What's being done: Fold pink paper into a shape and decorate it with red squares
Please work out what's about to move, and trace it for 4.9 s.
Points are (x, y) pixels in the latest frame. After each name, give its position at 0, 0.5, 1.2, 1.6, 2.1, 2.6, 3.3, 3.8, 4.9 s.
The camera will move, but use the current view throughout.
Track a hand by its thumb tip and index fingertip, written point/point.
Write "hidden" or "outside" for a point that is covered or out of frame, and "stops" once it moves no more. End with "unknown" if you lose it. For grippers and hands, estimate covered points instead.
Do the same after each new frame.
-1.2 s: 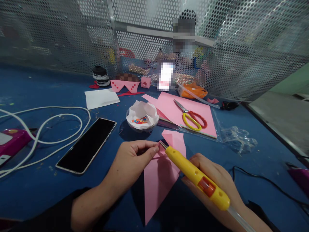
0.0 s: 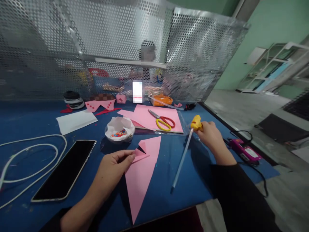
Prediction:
yellow hot glue gun: (197, 124) (198, 128) (199, 131) stops
folded pink paper shape: (142, 169) (137, 179) (137, 185) stops
left hand: (138, 153)/(138, 153) (130, 168)/(134, 167) (124, 185)/(130, 177) (121, 193)/(131, 180) (120, 191)/(131, 180) (119, 192)/(131, 181) (120, 192)/(131, 180) (120, 193)/(132, 183) (121, 193)/(133, 185)
right hand: (196, 129)/(198, 128) (198, 130)/(199, 125) (145, 183)/(134, 171) (149, 182)/(138, 171) (146, 190)/(134, 178) (147, 188)/(135, 177) (147, 186)/(135, 174) (149, 187)/(136, 173) (149, 187)/(135, 173)

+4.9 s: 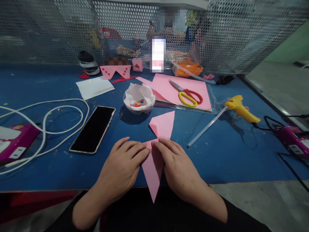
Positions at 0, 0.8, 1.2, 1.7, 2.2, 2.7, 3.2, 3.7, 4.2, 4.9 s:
folded pink paper shape: (155, 152) (155, 151) (155, 151) (156, 150) (156, 150) (156, 150) (156, 145) (153, 149) (155, 149) (160, 147)
left hand: (141, 157)/(152, 153) (144, 158)/(153, 148) (141, 158)/(151, 149) (159, 176)/(152, 149) (160, 178)/(152, 151) (157, 176)/(153, 151) (156, 176)/(157, 153) (147, 167)/(146, 144) (148, 163)/(148, 144) (156, 155)/(149, 168)
right hand: (167, 157)/(153, 143) (169, 160)/(153, 143) (170, 160)/(154, 142) (170, 161)/(154, 143) (171, 162)/(154, 144) (169, 162)/(154, 143) (168, 160)/(153, 143) (170, 160)/(153, 143) (169, 159)/(155, 143) (175, 161)/(170, 161)

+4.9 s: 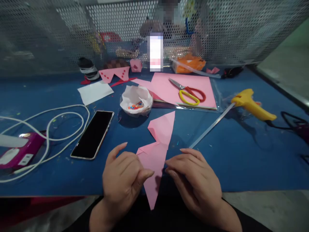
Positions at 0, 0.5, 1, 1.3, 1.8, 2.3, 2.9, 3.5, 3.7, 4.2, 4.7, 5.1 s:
yellow hot glue gun: (250, 104) (250, 104) (245, 98) (255, 94) (206, 108) (192, 121) (183, 127) (181, 127) stops
folded pink paper shape: (156, 153) (159, 148) (157, 150) (157, 152) (157, 140) (161, 133) (157, 134) stops
left hand: (151, 164)/(145, 175) (155, 140)/(144, 138) (156, 132)/(145, 136) (153, 131)/(150, 133) (151, 130)/(150, 135) (154, 125)/(158, 125) (153, 123)/(157, 126) stops
right hand: (173, 168)/(167, 168) (233, 124)/(235, 109) (250, 108)/(253, 105) (258, 104)/(257, 98) (199, 117)/(190, 118) (187, 127)/(185, 128) (181, 129)/(179, 130) (179, 129)/(178, 131) stops

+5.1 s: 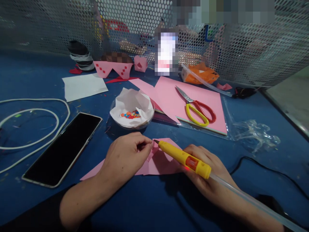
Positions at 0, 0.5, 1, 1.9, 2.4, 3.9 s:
yellow hot glue gun: (185, 159) (186, 159) (186, 160) (185, 159) (185, 158) (195, 152)
right hand: (182, 163)/(181, 162) (183, 162)/(182, 162) (183, 161)/(182, 162) (182, 161)/(182, 162) (182, 160)/(182, 162) (189, 160)/(188, 164)

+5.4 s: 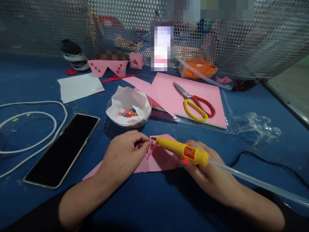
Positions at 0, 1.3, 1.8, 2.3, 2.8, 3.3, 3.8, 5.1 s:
yellow hot glue gun: (183, 151) (204, 138) (279, 114) (268, 120) (280, 128) stops
folded pink paper shape: (151, 159) (153, 157) (153, 154) (152, 155) (156, 158) (154, 157) (156, 157) (159, 155)
left hand: (148, 141)/(151, 148) (147, 142)/(151, 146) (148, 142)/(151, 144) (147, 143)/(151, 144) (154, 154)/(157, 151) (149, 157)/(159, 152) (147, 156)/(163, 150) (149, 156)/(163, 149)
right hand: (179, 156)/(180, 159) (196, 147)/(189, 149) (264, 124)/(255, 122) (272, 129)/(271, 131) (194, 152)/(182, 135) (205, 203)/(188, 180) (206, 217)/(194, 196) (205, 214)/(191, 191)

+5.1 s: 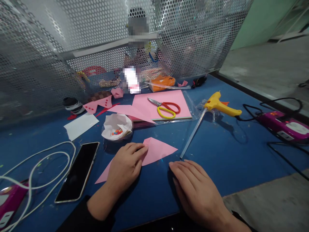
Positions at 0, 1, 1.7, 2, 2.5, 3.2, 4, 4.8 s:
folded pink paper shape: (146, 153) (146, 154) (146, 154) (146, 155) (136, 161) (136, 161) (130, 169) (132, 167)
left hand: (139, 156)/(149, 148) (139, 159)/(149, 149) (139, 160)/(150, 148) (139, 162)/(150, 150) (119, 174)/(123, 160) (128, 177)/(128, 166) (128, 178)/(132, 172) (130, 176)/(135, 172)
right hand: (180, 179)/(168, 167) (178, 179)/(168, 168) (177, 178)/(168, 167) (177, 179)/(167, 168) (184, 175)/(174, 164) (167, 162)/(163, 155) (169, 154)/(163, 149) (213, 115)/(223, 104)

